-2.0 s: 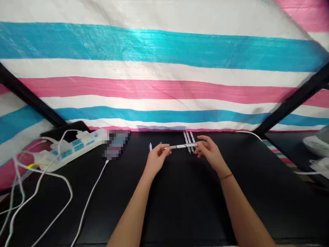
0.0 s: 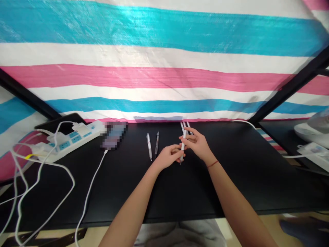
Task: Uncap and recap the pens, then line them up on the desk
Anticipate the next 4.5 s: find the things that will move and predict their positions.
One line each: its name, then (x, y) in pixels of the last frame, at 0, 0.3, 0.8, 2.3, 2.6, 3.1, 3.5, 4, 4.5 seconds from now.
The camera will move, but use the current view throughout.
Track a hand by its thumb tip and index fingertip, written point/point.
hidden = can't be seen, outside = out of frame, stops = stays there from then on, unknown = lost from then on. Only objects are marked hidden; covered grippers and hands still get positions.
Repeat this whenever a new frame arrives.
white pen: (183, 145) (183, 146) (183, 146) (183, 147) (182, 148) (170, 135) (185, 123) (195, 131) (190, 132)
left hand: (185, 152)/(186, 150) (185, 152)/(186, 150) (185, 153)/(187, 150) (186, 153)/(187, 151) (185, 154)/(186, 151) (176, 143)/(174, 141) (175, 143)/(170, 135) (174, 145)/(174, 139) (176, 147)/(178, 143)
right hand: (183, 140)/(184, 128) (183, 140)/(184, 128) (183, 141)/(184, 128) (184, 141)/(185, 130) (184, 141)/(184, 130) (178, 146)/(177, 138) (188, 136)/(188, 136) (198, 138)/(198, 140) (194, 139)/(194, 141)

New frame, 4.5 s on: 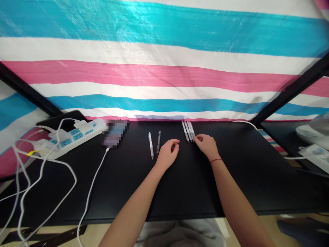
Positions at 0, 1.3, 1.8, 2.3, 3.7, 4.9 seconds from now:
dark grey pen: (158, 142) (180, 137) (180, 136) (179, 136) (181, 129) (182, 131)
left hand: (178, 146)/(180, 142) (173, 141)/(174, 138) (171, 139)/(171, 135) (168, 136)/(169, 133) (161, 133)/(163, 132) (162, 133)/(164, 132)
right hand: (195, 138)/(195, 140) (191, 133)/(190, 133) (190, 133)/(189, 136) (192, 133)/(191, 135) (200, 130)/(200, 127) (203, 128)/(202, 126)

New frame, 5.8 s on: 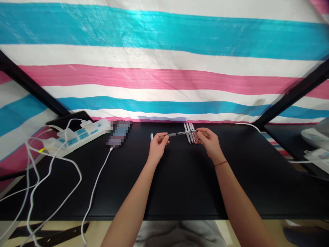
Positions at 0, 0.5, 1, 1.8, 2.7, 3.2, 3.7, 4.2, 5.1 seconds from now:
dark grey pen: (182, 133) (182, 134) (182, 135) (191, 140) (190, 145) stops
left hand: (169, 136)/(167, 134) (169, 136)/(167, 135) (170, 137)/(170, 135) (184, 147)/(186, 146) (191, 152)/(192, 152) stops
right hand: (198, 132)/(197, 130) (198, 131)/(196, 135) (195, 134)/(194, 132) (198, 131)/(200, 126) (191, 137)/(193, 132) stops

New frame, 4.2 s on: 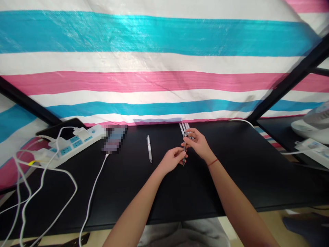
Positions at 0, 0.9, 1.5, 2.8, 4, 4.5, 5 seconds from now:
dark grey pen: (185, 147) (185, 146) (185, 146) (195, 132) (188, 129) stops
white pen: (149, 149) (149, 149) (149, 149) (149, 149) (171, 144) (177, 139) (177, 137)
left hand: (188, 152)/(188, 153) (188, 151)/(188, 152) (188, 152)/(188, 153) (171, 142)/(172, 140) (171, 147)/(172, 142) (169, 143)/(171, 147) (168, 141)/(169, 137)
right hand: (185, 138)/(187, 132) (186, 137)/(188, 131) (186, 138)/(187, 132) (199, 138)/(199, 141) (180, 139)/(180, 141) (187, 136)/(187, 141) (189, 134)/(188, 133)

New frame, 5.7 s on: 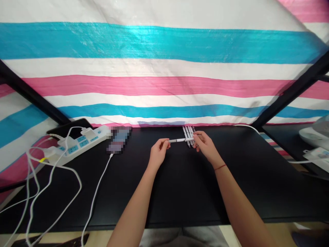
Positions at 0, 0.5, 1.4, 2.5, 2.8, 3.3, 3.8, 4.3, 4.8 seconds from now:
white pen: (181, 140) (182, 141) (182, 140) (184, 133) (184, 134) (184, 135) (184, 134) (182, 138) (182, 139)
right hand: (194, 137)/(194, 137) (194, 136)/(195, 144) (194, 138)/(193, 139) (206, 132)/(205, 128) (206, 131)/(205, 129) (204, 132)/(203, 131) (204, 133)/(203, 131) (199, 135)/(199, 133) (198, 137)/(197, 135)

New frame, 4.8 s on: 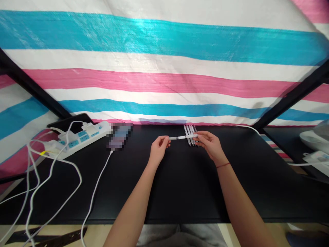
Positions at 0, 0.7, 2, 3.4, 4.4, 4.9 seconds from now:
white pen: (183, 137) (183, 137) (182, 138) (187, 148) stops
left hand: (169, 138)/(169, 138) (168, 138)/(169, 137) (166, 137)/(167, 138) (188, 157)/(187, 153) stops
right hand: (199, 136)/(198, 134) (198, 135)/(197, 138) (193, 140)/(192, 134) (189, 142)/(190, 133) stops

